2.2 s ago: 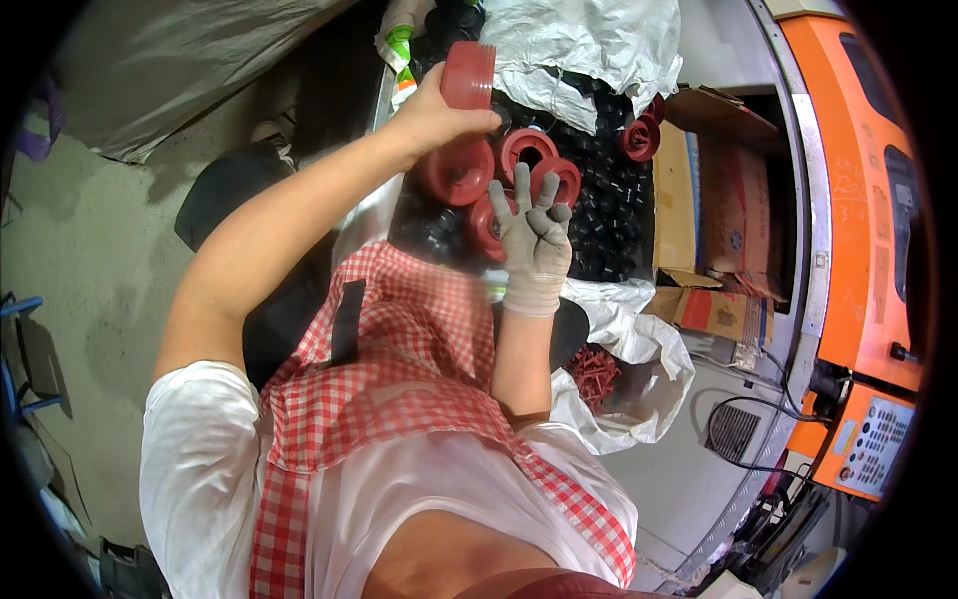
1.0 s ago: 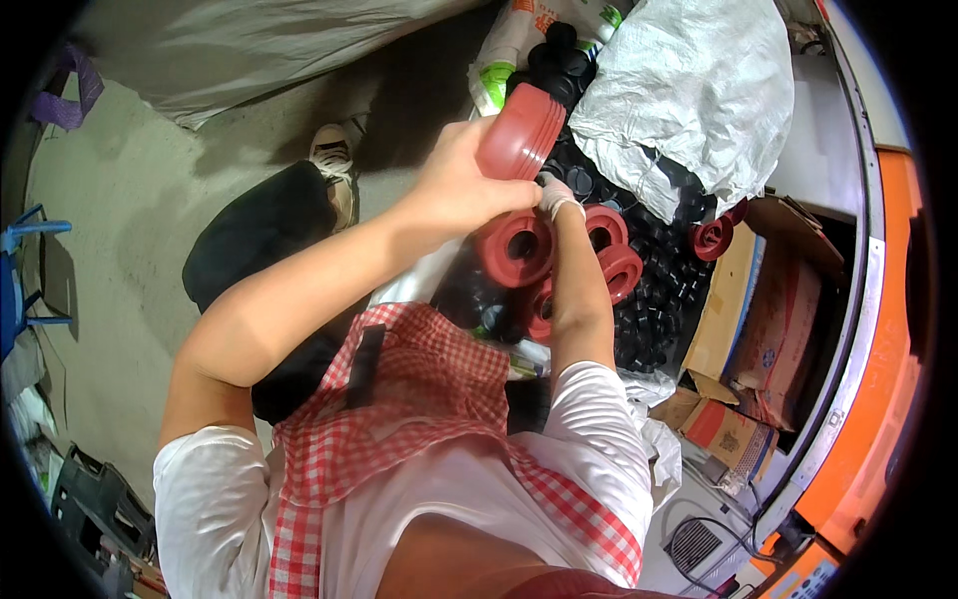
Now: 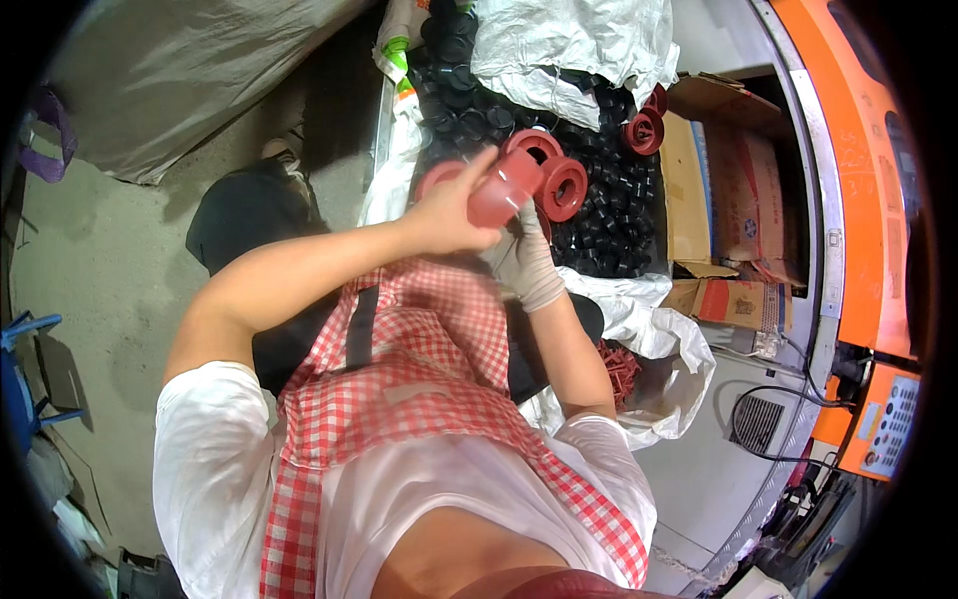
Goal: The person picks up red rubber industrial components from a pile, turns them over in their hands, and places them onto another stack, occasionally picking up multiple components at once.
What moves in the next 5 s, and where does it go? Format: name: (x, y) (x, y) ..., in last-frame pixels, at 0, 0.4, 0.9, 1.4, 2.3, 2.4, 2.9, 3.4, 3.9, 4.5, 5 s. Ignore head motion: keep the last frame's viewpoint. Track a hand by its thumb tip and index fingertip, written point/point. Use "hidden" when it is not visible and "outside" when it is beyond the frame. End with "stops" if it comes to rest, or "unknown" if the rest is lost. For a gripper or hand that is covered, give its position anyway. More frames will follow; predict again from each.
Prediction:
red threaded plastic ring: (504, 189) (494, 181) (500, 186) (492, 182) (430, 135) (427, 140) (440, 200) stops
red threaded plastic ring: (442, 183) (442, 183) (442, 183) (442, 183) (459, 192) (461, 194) (506, 149) (418, 49) (485, 126) (467, 221) (507, 182)
black plastic cap: hidden hidden hidden hidden hidden hidden hidden hidden (516, 163) (498, 237) hidden
left hand: (494, 234)/(489, 151) (487, 220)/(475, 140) (491, 227)/(494, 151) (489, 218)/(490, 161) (432, 170)/(401, 112) (429, 169)/(397, 114) (466, 128)/(477, 127) (449, 93)/(398, 59) (506, 176)/(487, 134) (516, 200)/(519, 187) (509, 229)/(508, 172)
right hand: (517, 194)/(491, 187) (484, 228)/(486, 193) (482, 231)/(484, 197) (483, 213)/(476, 208) (439, 233)/(448, 193) (441, 231)/(452, 187) (566, 175)/(537, 151) (459, 158)/(481, 159) (494, 182)/(513, 169) (501, 252)/(498, 250) (523, 203)/(509, 179)

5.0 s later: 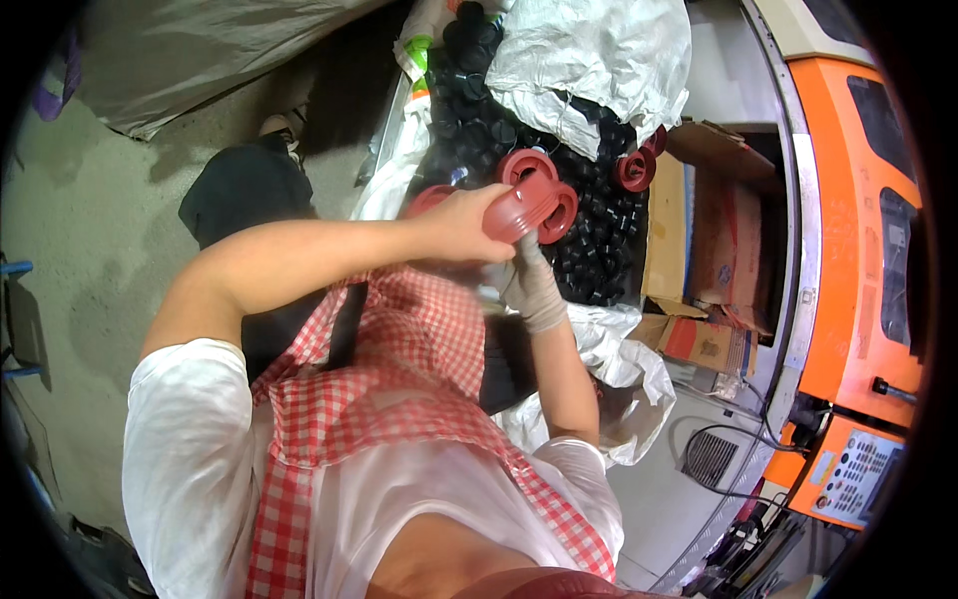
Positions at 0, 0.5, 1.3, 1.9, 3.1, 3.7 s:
red threaded plastic ring: (519, 208) (512, 209) (456, 211) stops
red threaded plastic ring: (517, 244) (517, 244) (510, 145) (482, 107) (543, 215) (535, 220)
left hand: (507, 251)/(514, 194) (503, 246)/(503, 199) (522, 175)/(510, 137) (504, 149)/(473, 101) (526, 261)/(544, 200) (521, 254)/(530, 200)
right hand: (525, 227)/(511, 200) (500, 229)/(480, 226) (503, 204)/(535, 174) (498, 159)/(498, 154) (535, 229)/(532, 208) (530, 240)/(519, 214)

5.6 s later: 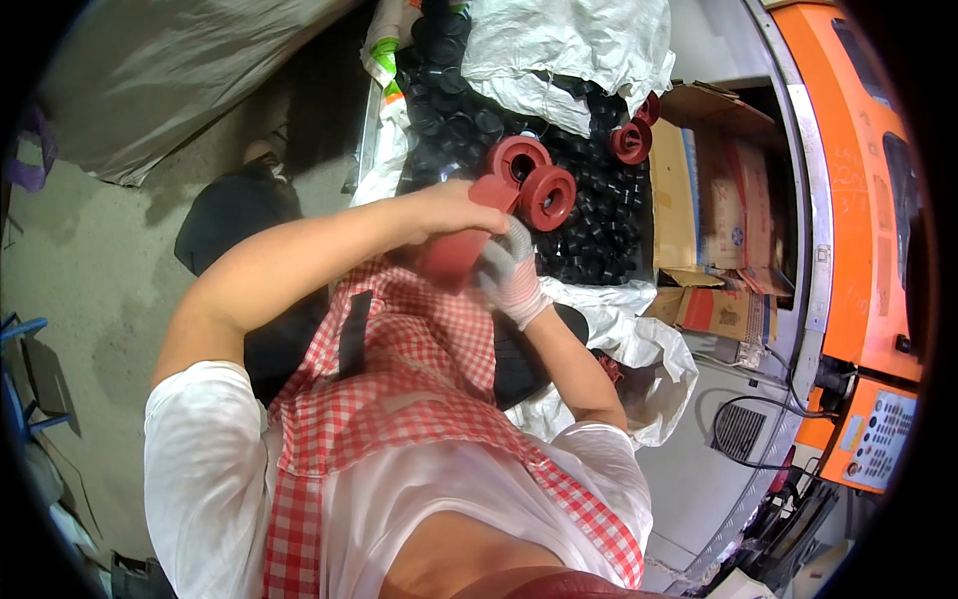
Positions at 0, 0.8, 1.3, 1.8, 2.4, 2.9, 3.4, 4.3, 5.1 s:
red threaded plastic ring: (469, 229) (475, 227) (503, 210) (456, 214) (456, 243) stops
red threaded plastic ring: (546, 198) (546, 198) (546, 198) (546, 198) (556, 176) (405, 25) (416, 44) (495, 135) (506, 144)
black plastic cap: hidden hidden hidden hidden hidden hidden (509, 111) (521, 168) (528, 189)
left hand: (500, 233)/(506, 211) (503, 244)/(502, 210) (495, 259)/(504, 195) (459, 203)/(437, 167) (473, 180)/(458, 164) (435, 58)/(402, 37) (459, 92)/(431, 66) (509, 190)/(510, 134) (510, 203)/(502, 134)
right hand: (468, 262)/(476, 221) (476, 254)/(481, 221) (491, 225)/(489, 202) (505, 249)/(515, 242) (540, 182)/(557, 175) (444, 154)/(452, 145) (497, 123)/(510, 120) (515, 159)/(496, 153) (512, 189)/(510, 176)

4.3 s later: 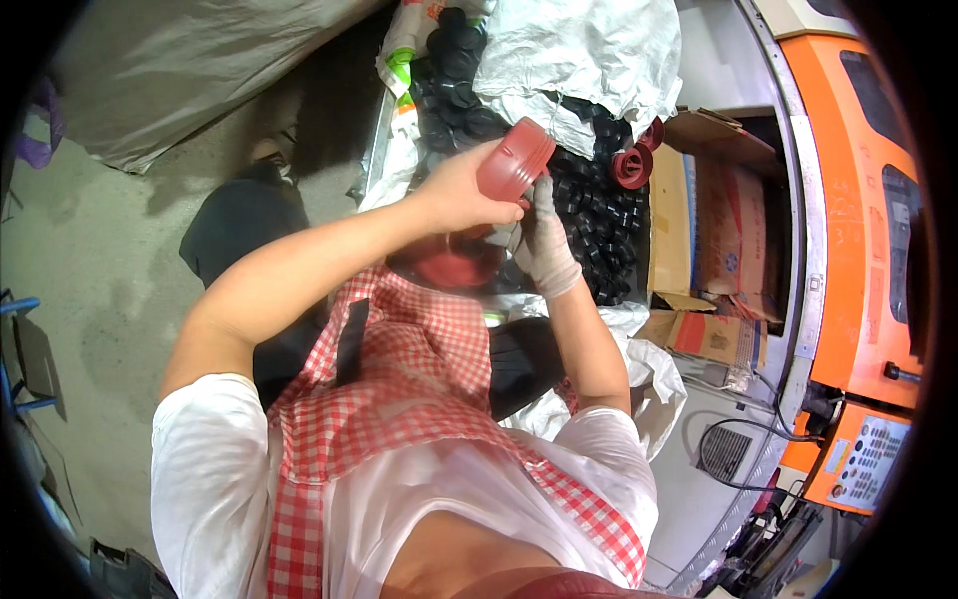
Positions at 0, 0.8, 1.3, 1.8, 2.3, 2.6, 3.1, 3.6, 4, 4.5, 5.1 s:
red threaded plastic ring: hidden hidden hidden (457, 240) (541, 207) (689, 216) hidden hidden hidden hidden hidden
red threaded plastic ring: hidden hidden (438, 243) (477, 241) (568, 234) (683, 305) hidden hidden hidden hidden hidden
red threaded plastic ring: (457, 261) (457, 261) (449, 235) (486, 241) (568, 237) (642, 284) hidden hidden hidden hidden hidden
red threaded plastic ring: (515, 160) (530, 171) (568, 236) (522, 242) (637, 291) (710, 470) hidden hidden hidden hidden hidden
black plastic cap: (530, 190) (536, 211) (539, 225) hidden hidden hidden hidden hidden hidden hidden hidden
left hand: (520, 213)/(524, 157) (519, 225)/(516, 156) (408, 209)/(412, 211) (425, 218)/(434, 226) (524, 240)/(519, 171) (643, 382)/(815, 199) unknown
right hand: (525, 181)/(506, 173) (520, 210)/(517, 196) (510, 235)/(553, 202) (507, 238)/(512, 221) (540, 274)/(567, 245) (525, 232)/(543, 180) unknown

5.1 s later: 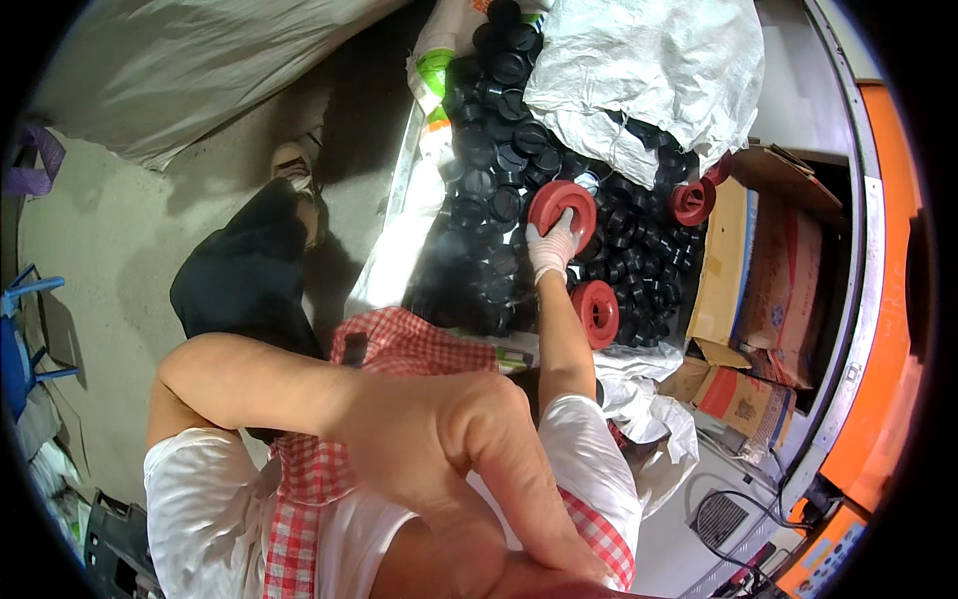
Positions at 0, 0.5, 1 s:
red threaded plastic ring: (561, 216) (552, 207) (464, 119)
left hand: (510, 569)/(638, 514) (525, 187)/(543, 169) (524, 142)/(499, 97)
right hand: (534, 228)/(576, 207) (582, 222)/(568, 192) (461, 214)/(474, 196)

